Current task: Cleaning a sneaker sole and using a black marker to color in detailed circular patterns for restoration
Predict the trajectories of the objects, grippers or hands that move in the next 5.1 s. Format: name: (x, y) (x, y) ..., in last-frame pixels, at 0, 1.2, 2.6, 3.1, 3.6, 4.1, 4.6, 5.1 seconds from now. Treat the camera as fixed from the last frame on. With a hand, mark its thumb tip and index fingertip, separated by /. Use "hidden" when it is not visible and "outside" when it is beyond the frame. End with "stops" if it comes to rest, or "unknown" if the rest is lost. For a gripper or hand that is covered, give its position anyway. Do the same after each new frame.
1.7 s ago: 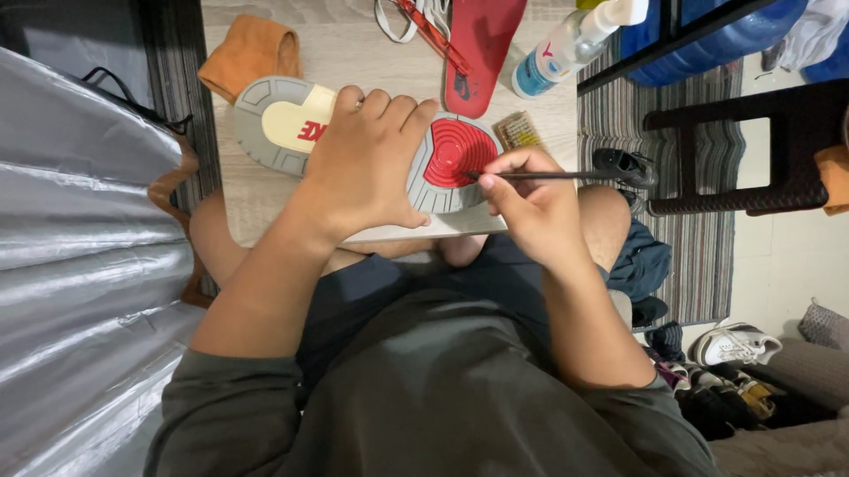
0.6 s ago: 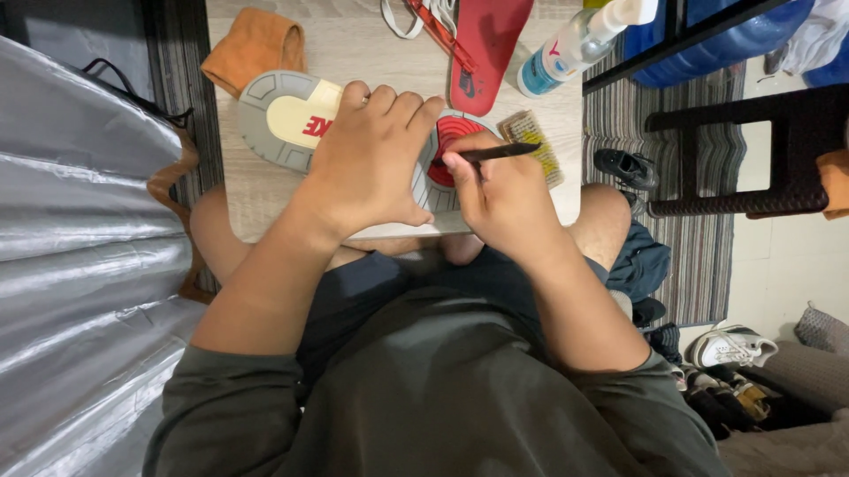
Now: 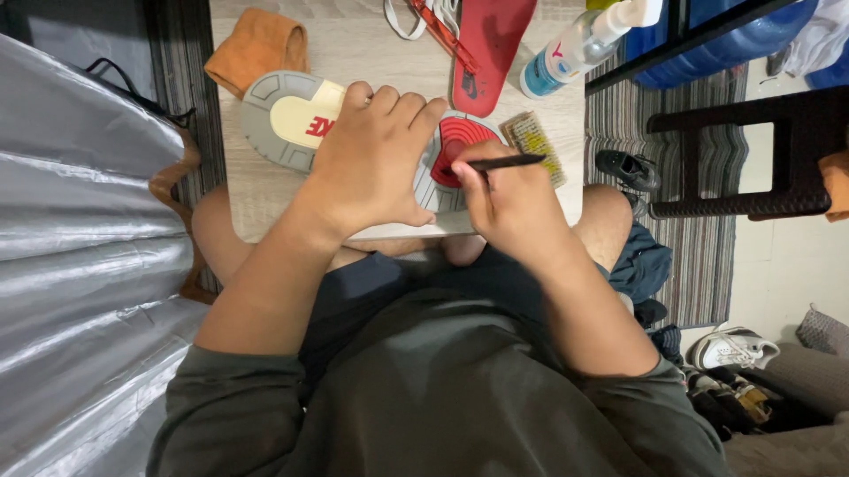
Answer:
black marker pen: (496, 163) (525, 180) (542, 117) (493, 108) (506, 103) (529, 102) (543, 118) (540, 156)
right hand: (461, 166)/(457, 162) (475, 175)/(475, 178) (492, 132)/(481, 126) (471, 124)/(455, 134) (475, 121)/(459, 131) (482, 124)/(472, 125) (487, 135)/(489, 134) (479, 164)/(485, 166)

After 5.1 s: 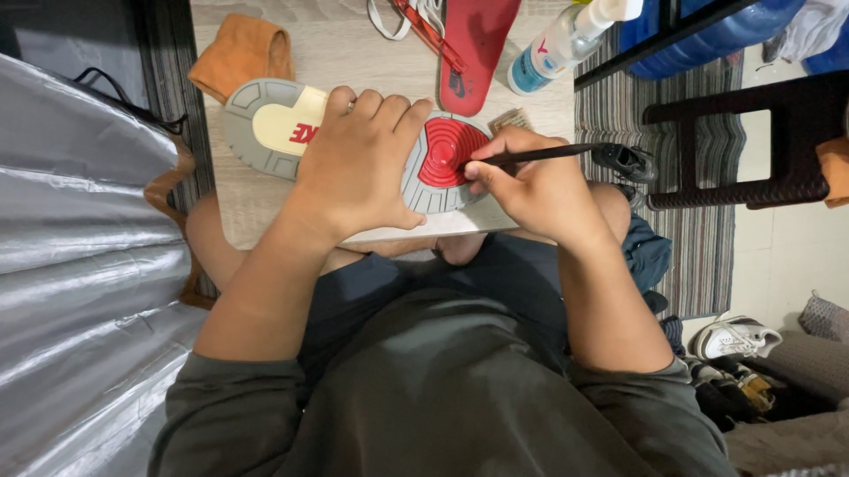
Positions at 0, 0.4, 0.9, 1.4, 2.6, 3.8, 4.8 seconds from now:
black marker pen: (528, 155) (511, 161) (485, 150) (478, 150) (530, 138) (537, 144) (482, 112)
right hand: (467, 165)/(474, 166) (449, 170)/(458, 178) (433, 157)/(450, 169) (432, 157)/(446, 165) (470, 151)/(470, 151) (499, 134)/(490, 146) (438, 133)/(443, 132)

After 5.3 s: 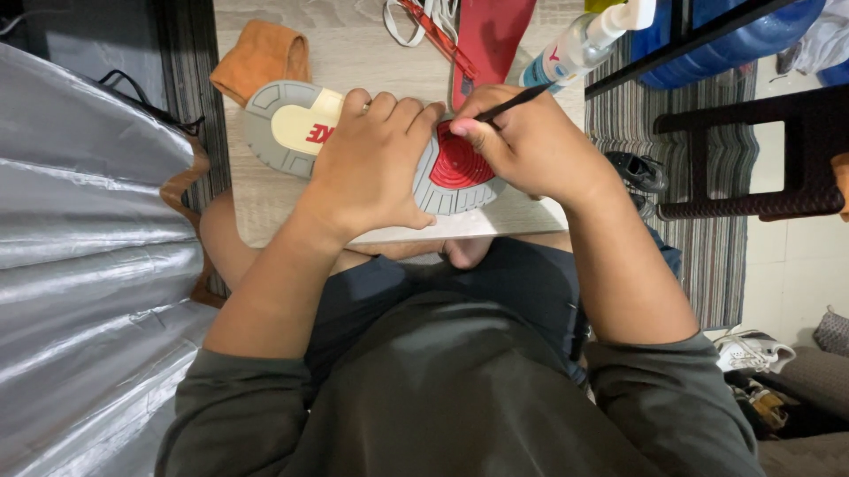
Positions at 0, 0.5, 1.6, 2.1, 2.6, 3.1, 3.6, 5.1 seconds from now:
black marker pen: (504, 106) (507, 105) (485, 122) (512, 105) (535, 130) (531, 143) (537, 150) (548, 144)
right hand: (451, 124)/(455, 129) (460, 119)/(462, 126) (445, 138)/(452, 137) (466, 118)/(474, 129) (488, 126)/(488, 146) (473, 162)/(480, 148) (488, 127)/(486, 160) (503, 147)/(513, 148)

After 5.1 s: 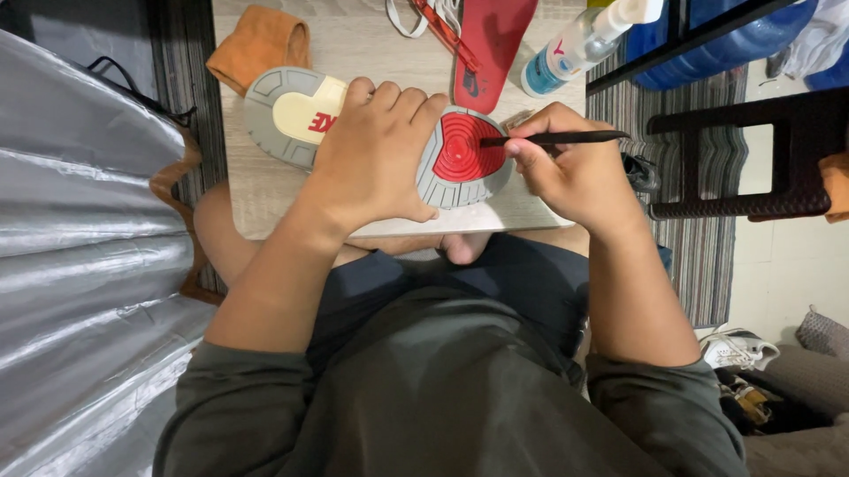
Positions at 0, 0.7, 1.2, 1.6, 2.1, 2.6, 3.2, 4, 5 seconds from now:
black marker pen: (554, 138) (535, 156) (510, 159) (497, 155) (496, 156) (491, 165) (506, 160) (488, 152) (481, 159)
right hand: (510, 140)/(519, 142) (488, 169)/(503, 165) (466, 166)/(479, 164) (458, 145)/(471, 160) (459, 145)/(457, 155) (446, 157)/(448, 162) (467, 151)/(462, 162) (450, 150)/(456, 152) (446, 156)/(454, 162)

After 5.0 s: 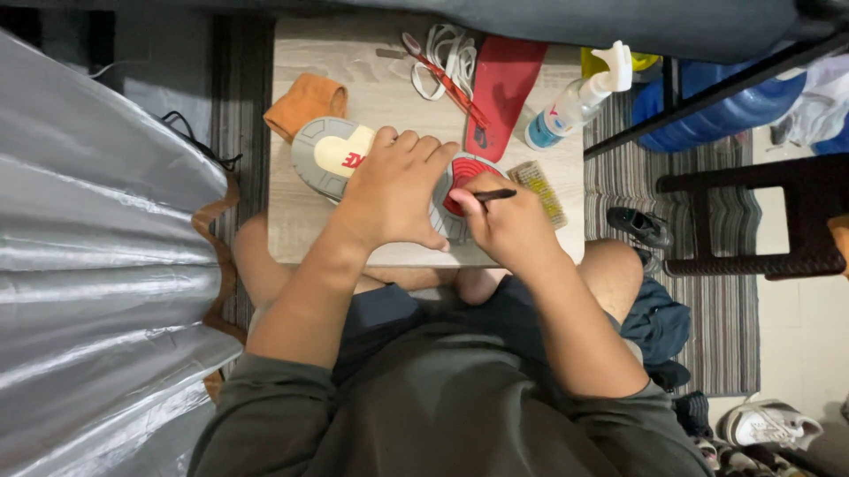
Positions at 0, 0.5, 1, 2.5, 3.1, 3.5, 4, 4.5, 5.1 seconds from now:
black marker pen: (484, 196) (491, 199) (498, 193) (498, 180) (492, 186) (491, 189) (500, 204) (515, 189) (531, 206)
left hand: (442, 252)/(455, 149) (443, 250)/(454, 149) (443, 256)/(455, 150) (438, 145)/(421, 157) (436, 144)/(421, 157) (437, 147)/(422, 158) (437, 147)/(420, 159) stops
right hand: (454, 191)/(461, 198) (460, 191)/(466, 196) (463, 185)/(470, 193) (464, 177)/(467, 187) (459, 183)/(466, 190) (457, 185)/(464, 193) (464, 197)/(471, 203) (487, 192)/(498, 193) (493, 202)/(492, 206)

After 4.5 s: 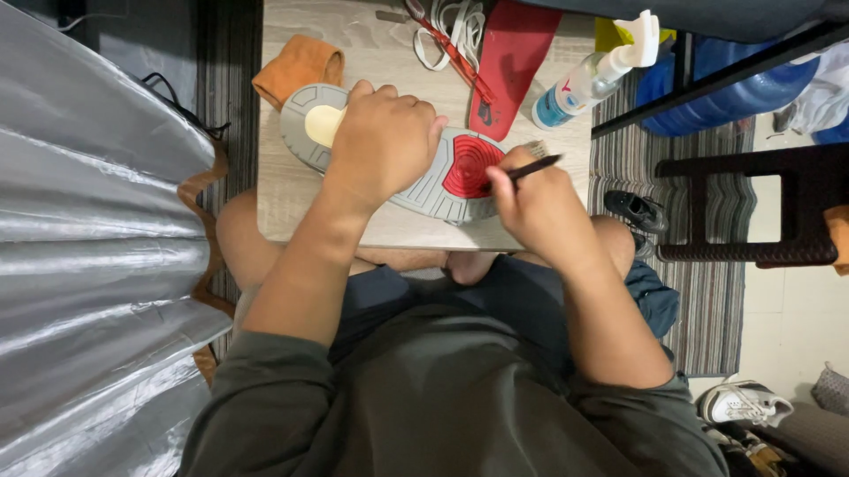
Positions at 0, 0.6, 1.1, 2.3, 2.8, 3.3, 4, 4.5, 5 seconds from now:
black marker pen: (521, 171) (538, 190) (521, 182) (509, 180) (506, 184) (508, 197) (501, 185) (489, 173) (482, 159)
right hand: (491, 173)/(503, 174) (498, 185)/(497, 188) (482, 183)/(481, 186) (474, 166)/(469, 176) (468, 172)/(469, 180) (468, 190)/(472, 192) (467, 182)/(469, 182) (462, 173)/(464, 175) (454, 161)/(460, 165)

